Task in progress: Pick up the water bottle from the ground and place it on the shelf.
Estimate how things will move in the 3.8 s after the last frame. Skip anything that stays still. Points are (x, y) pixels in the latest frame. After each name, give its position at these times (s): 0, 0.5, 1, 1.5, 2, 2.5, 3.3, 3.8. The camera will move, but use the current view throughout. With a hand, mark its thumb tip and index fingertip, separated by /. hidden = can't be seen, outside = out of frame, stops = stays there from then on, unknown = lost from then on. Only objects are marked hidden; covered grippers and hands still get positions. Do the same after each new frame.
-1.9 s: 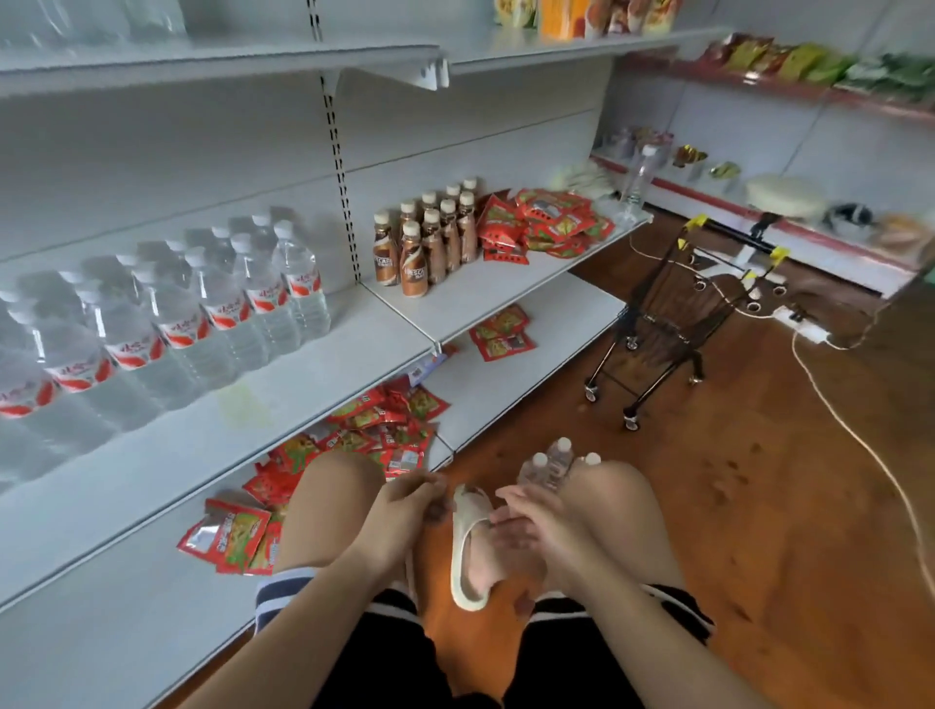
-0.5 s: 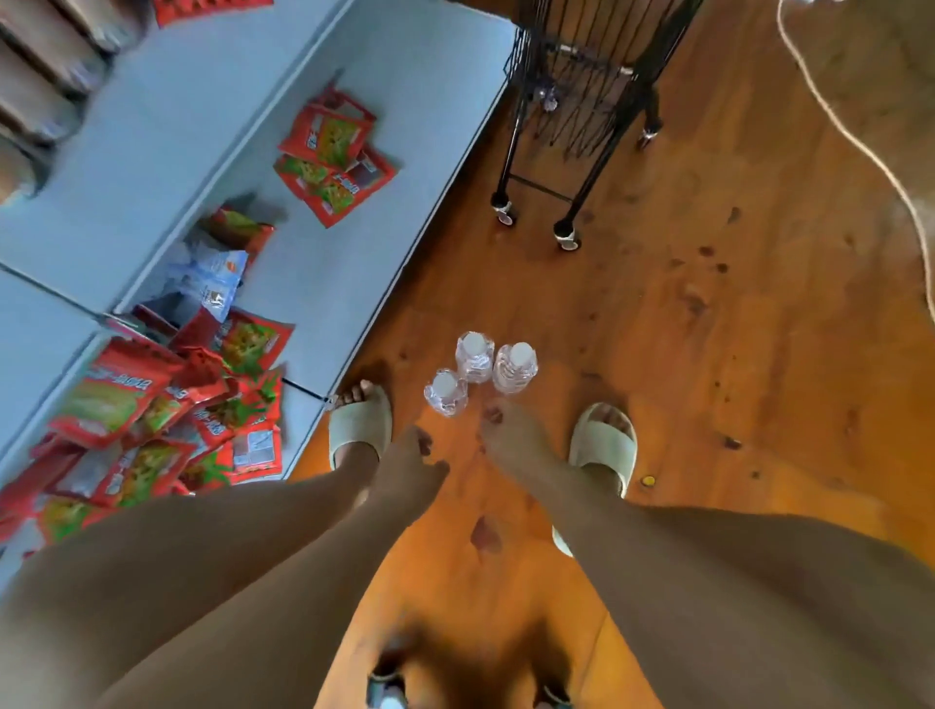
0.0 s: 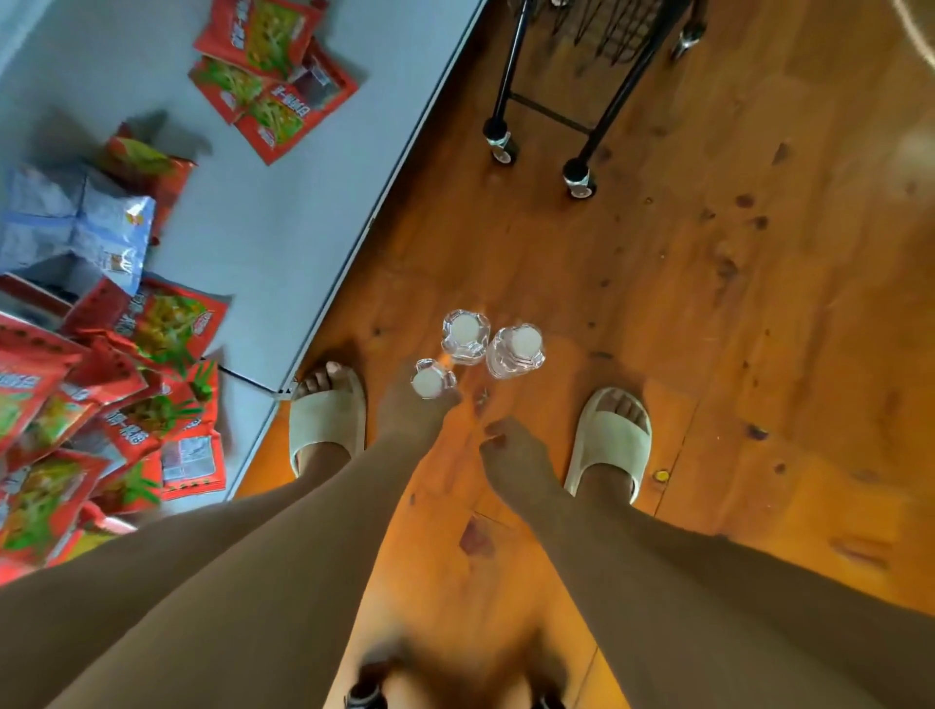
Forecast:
clear water bottle with white label: (421, 404) (412, 428) outside outside hidden hidden hidden hidden

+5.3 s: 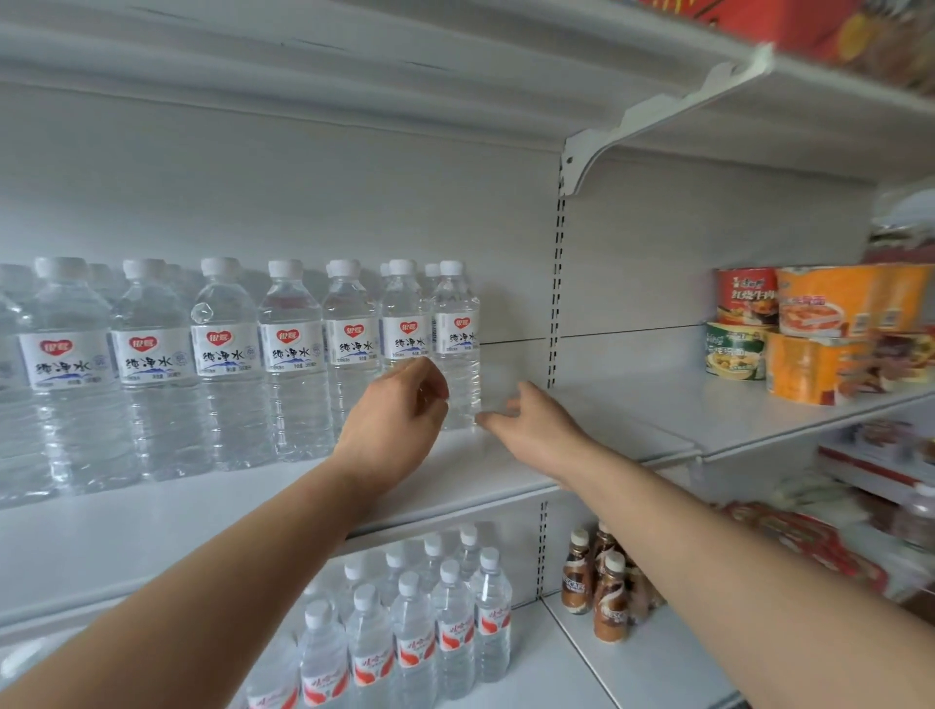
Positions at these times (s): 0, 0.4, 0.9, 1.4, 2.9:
left hand: (432, 398)/(444, 397) (568, 603)/(593, 610) outside outside outside
right hand: (471, 410)/(504, 398) (668, 641)/(653, 609) outside outside outside

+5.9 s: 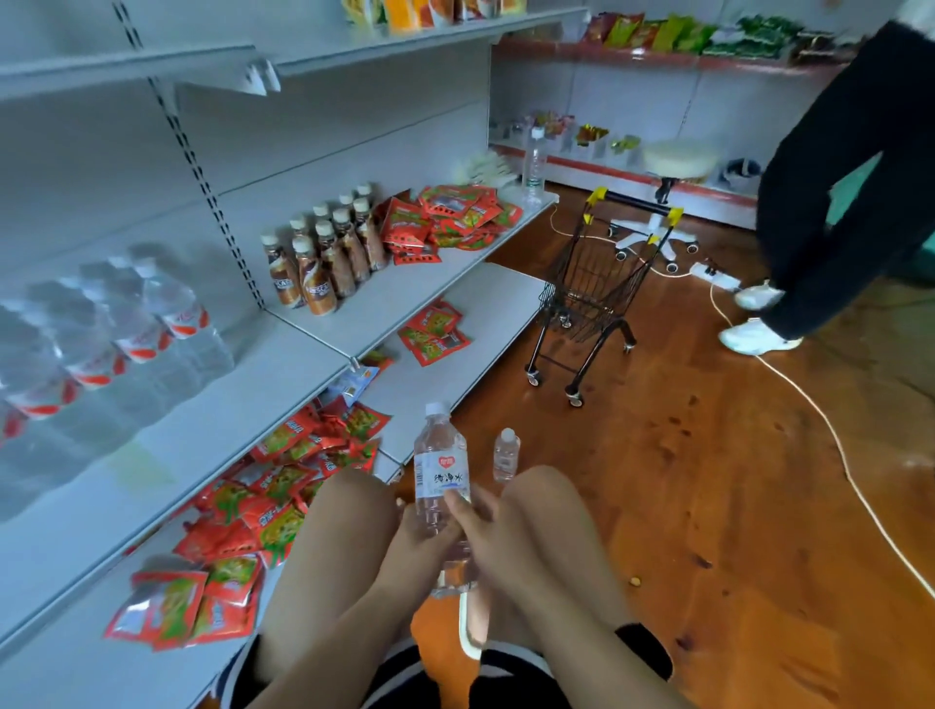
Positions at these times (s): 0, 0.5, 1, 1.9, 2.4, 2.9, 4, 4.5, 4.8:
clear water bottle with white label: (443, 494) (388, 501) (270, 497) outside outside outside outside stops
right hand: (448, 493)/(443, 488) (386, 501)/(381, 495) (267, 499)/(263, 481) outside outside outside outside (208, 391)/(161, 389) (317, 532)/(298, 533)

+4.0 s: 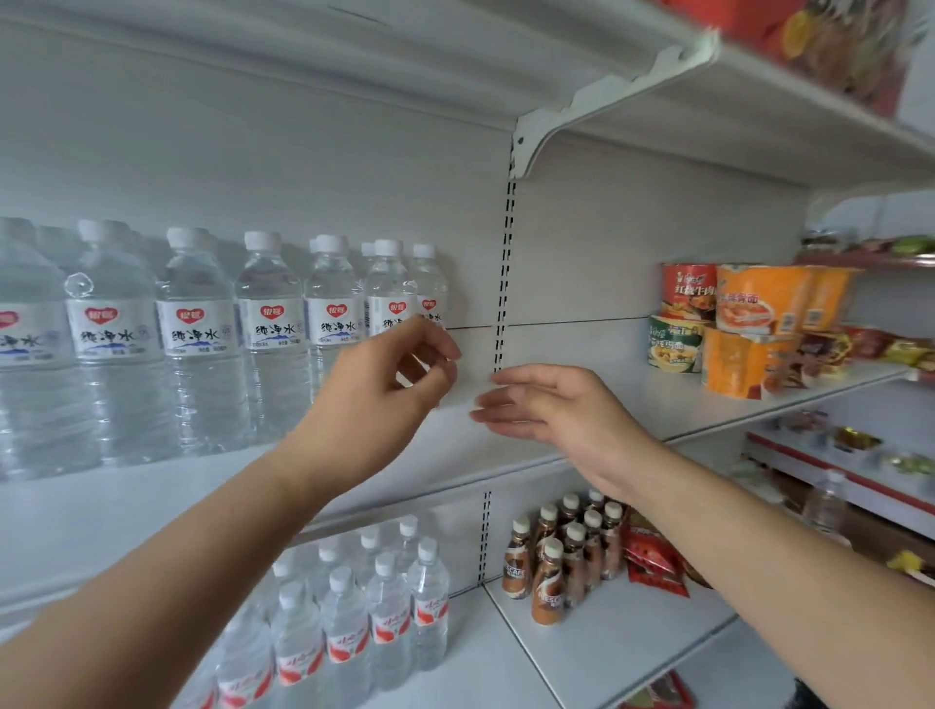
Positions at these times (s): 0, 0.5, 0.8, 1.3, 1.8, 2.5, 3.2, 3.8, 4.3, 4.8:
left hand: (444, 364)/(459, 360) outside outside outside outside outside outside outside outside outside
right hand: (517, 397)/(497, 386) outside outside outside outside outside outside outside outside outside

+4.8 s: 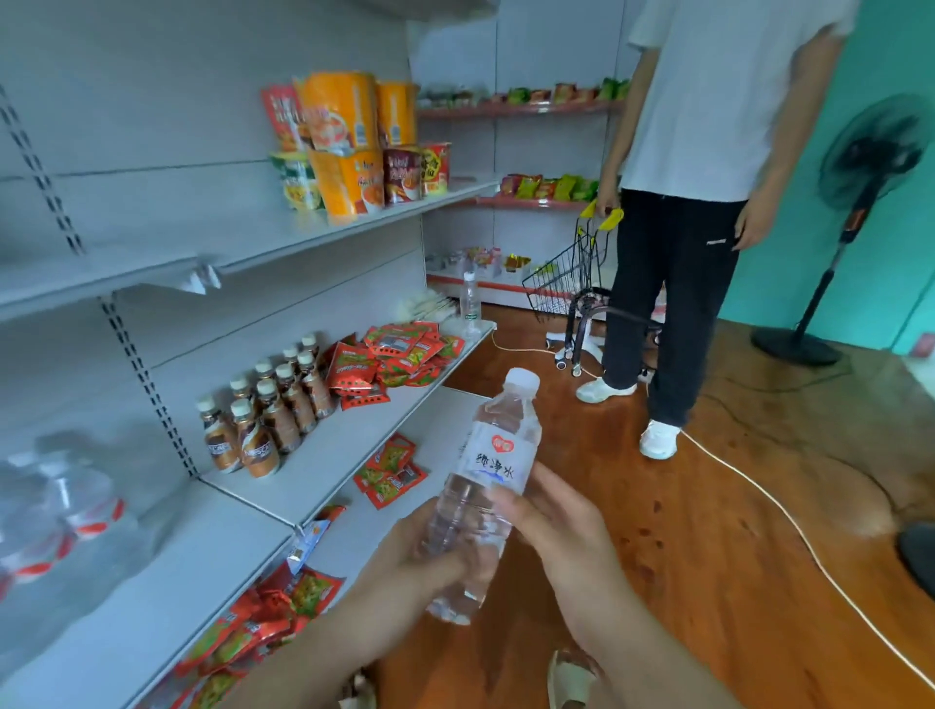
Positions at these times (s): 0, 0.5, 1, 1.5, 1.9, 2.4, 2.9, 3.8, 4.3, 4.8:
clear water bottle with white label: (484, 494) (475, 348) (343, 284) (145, 215) outside outside outside outside outside outside
left hand: (486, 558)/(489, 525) (502, 460)/(487, 405) (358, 389)/(355, 339) (120, 323)/(131, 266) (13, 232)/outside outside outside outside outside outside
right hand: (493, 495)/(494, 457) (509, 354)/(491, 290) (352, 291)/(337, 221) (137, 186)/(124, 110) outside outside outside outside outside outside

